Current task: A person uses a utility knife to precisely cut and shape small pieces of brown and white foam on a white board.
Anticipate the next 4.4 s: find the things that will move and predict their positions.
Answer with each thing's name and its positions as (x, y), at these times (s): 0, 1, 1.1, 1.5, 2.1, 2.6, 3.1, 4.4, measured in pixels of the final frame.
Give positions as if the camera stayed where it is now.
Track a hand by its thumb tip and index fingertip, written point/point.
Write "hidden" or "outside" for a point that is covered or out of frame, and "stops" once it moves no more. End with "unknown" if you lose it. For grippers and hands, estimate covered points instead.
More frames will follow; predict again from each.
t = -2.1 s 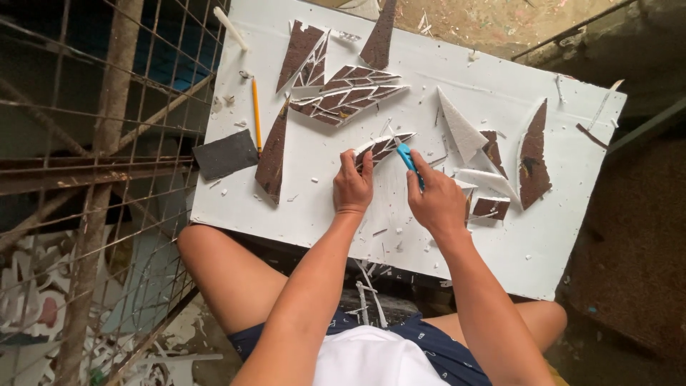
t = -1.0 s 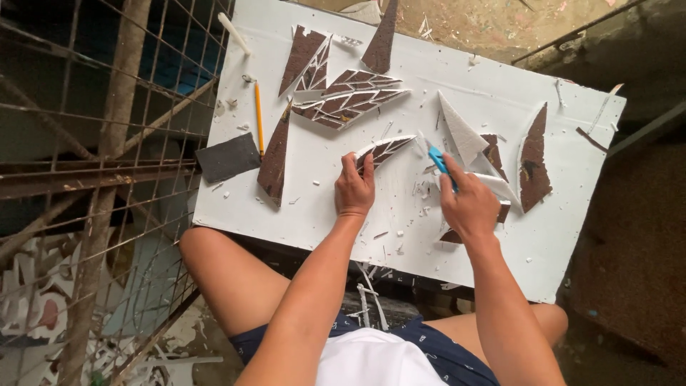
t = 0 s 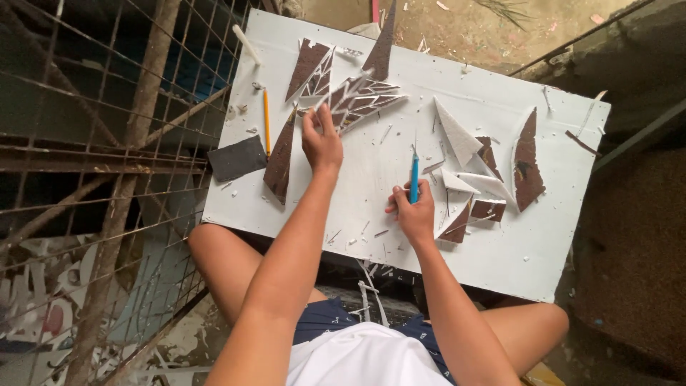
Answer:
blue utility knife: (415, 178) (460, 131) (459, 131) (502, 126) (442, 179) (392, 155) (389, 157) (393, 169)
triangular brown foam piece with white back: (458, 137) (458, 137) (461, 133) (463, 128) (376, 148) (372, 135) stops
left hand: (325, 104)/(321, 110) (430, 199)/(430, 169) (427, 238)/(432, 214) (395, 168)/(396, 162) (381, 155)/(372, 143) (386, 151)/(381, 136) stops
right hand: (397, 187)/(404, 186) (449, 158)/(469, 139) (449, 155)/(468, 138) (466, 140)/(481, 139) (427, 189)/(425, 191) (398, 181)/(396, 147) (396, 184)/(393, 151) (397, 186)/(396, 159)

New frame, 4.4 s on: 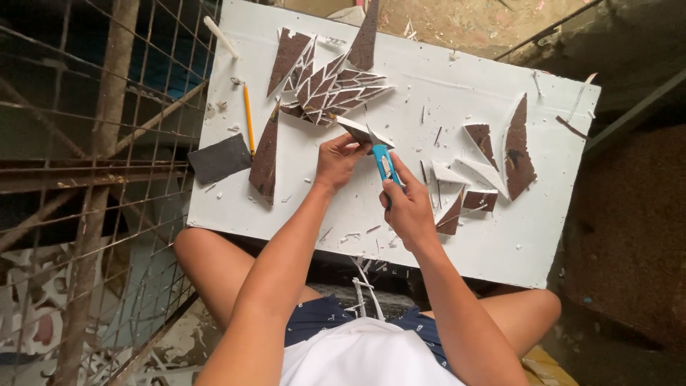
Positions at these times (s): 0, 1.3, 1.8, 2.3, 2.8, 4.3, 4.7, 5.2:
blue utility knife: (385, 165) (395, 174) (382, 162) (381, 159) (382, 156) (388, 166) (404, 168) (390, 168)
right hand: (389, 183)/(387, 155) (400, 210)/(399, 170) (388, 185)/(386, 155) (389, 182)/(384, 153) (390, 182)/(385, 153) (395, 171)/(391, 156) (405, 185)/(405, 156) (396, 190)/(393, 159)

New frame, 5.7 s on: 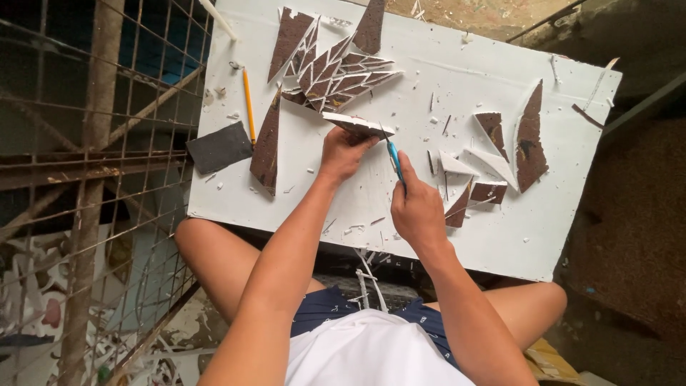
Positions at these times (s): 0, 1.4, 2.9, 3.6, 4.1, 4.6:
blue utility knife: (394, 162) (397, 160) (435, 165) (416, 159) (417, 159) (378, 167)
triangular brown foam piece with white back: (359, 127) (354, 125) (373, 143) (372, 126) (370, 138) (371, 137)
left hand: (378, 140)/(372, 131) (379, 138)/(372, 125) (369, 157)/(362, 146) (359, 147)/(349, 132) (354, 141)/(349, 128) (353, 141)/(347, 131)
right hand: (403, 186)/(398, 154) (402, 173)/(398, 151) (421, 179)/(418, 171) (406, 165)/(402, 159) (413, 164)/(401, 158) (378, 182)/(383, 153)

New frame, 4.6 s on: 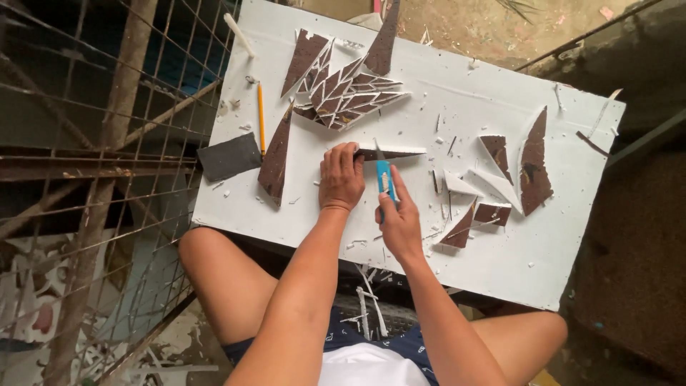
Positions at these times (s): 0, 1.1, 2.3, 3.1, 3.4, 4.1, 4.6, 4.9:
blue utility knife: (385, 181) (386, 183) (419, 179) (395, 182) (395, 180) (395, 178) (402, 181) (404, 183)
right hand: (384, 196)/(391, 168) (386, 200)/(390, 170) (417, 192)/(427, 166) (400, 201)/(397, 171) (402, 202)/(396, 171) (404, 200)/(398, 169) (403, 194)/(406, 170) (405, 196)/(408, 172)

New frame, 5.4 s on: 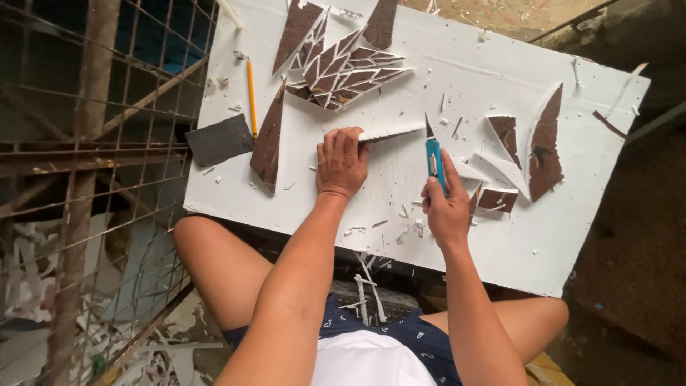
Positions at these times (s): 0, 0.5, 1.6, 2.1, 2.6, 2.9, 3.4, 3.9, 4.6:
blue utility knife: (434, 161) (424, 154) (409, 162) (407, 161) (406, 158) (405, 157) (419, 163) (415, 162) (454, 167)
triangular brown foam piece with white back: (381, 133) (377, 134) (384, 127) (387, 125) (387, 125) (388, 124) (389, 124) (388, 124) (391, 144)
left hand: (369, 144)/(360, 137) (364, 146)/(355, 140) (377, 137)/(381, 129) (385, 132)/(388, 124) (386, 131)/(387, 130) (385, 131)/(386, 130) (385, 131)/(387, 126) (384, 131)/(388, 124) (394, 135)/(385, 125)
right hand: (433, 181)/(439, 152) (420, 180)/(423, 147) (414, 184)/(414, 155) (412, 186)/(411, 155) (412, 182)/(411, 151) (412, 182)/(411, 151) (421, 178)/(424, 157) (419, 175)/(418, 157) (441, 189)/(462, 158)

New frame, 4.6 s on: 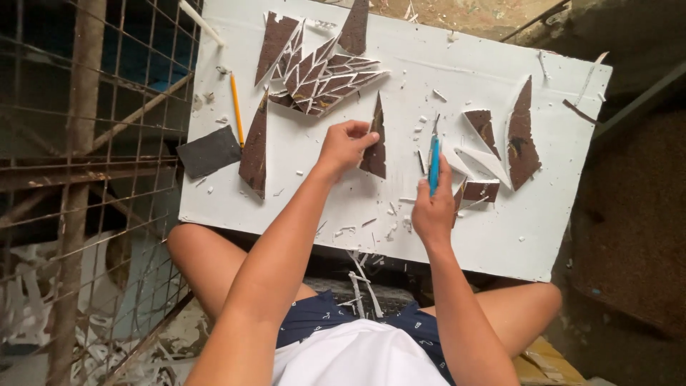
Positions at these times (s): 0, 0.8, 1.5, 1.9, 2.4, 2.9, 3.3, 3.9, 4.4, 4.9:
blue utility knife: (434, 162) (409, 154) (382, 145) (379, 141) (378, 144) (382, 169) (385, 192) (392, 215) (380, 139) (377, 140)
left hand: (377, 136)/(369, 128) (377, 169)/(373, 140) (376, 174)/(373, 145) (372, 175)/(372, 146) stops
right hand: (424, 184)/(441, 153) (406, 170)/(409, 152) (384, 167)/(386, 138) (383, 164)/(383, 134) (382, 168)/(381, 136) (384, 192)/(385, 161) (388, 216)/(390, 185) (394, 239)/(396, 209) (382, 161)/(384, 132) (383, 162)/(382, 133)

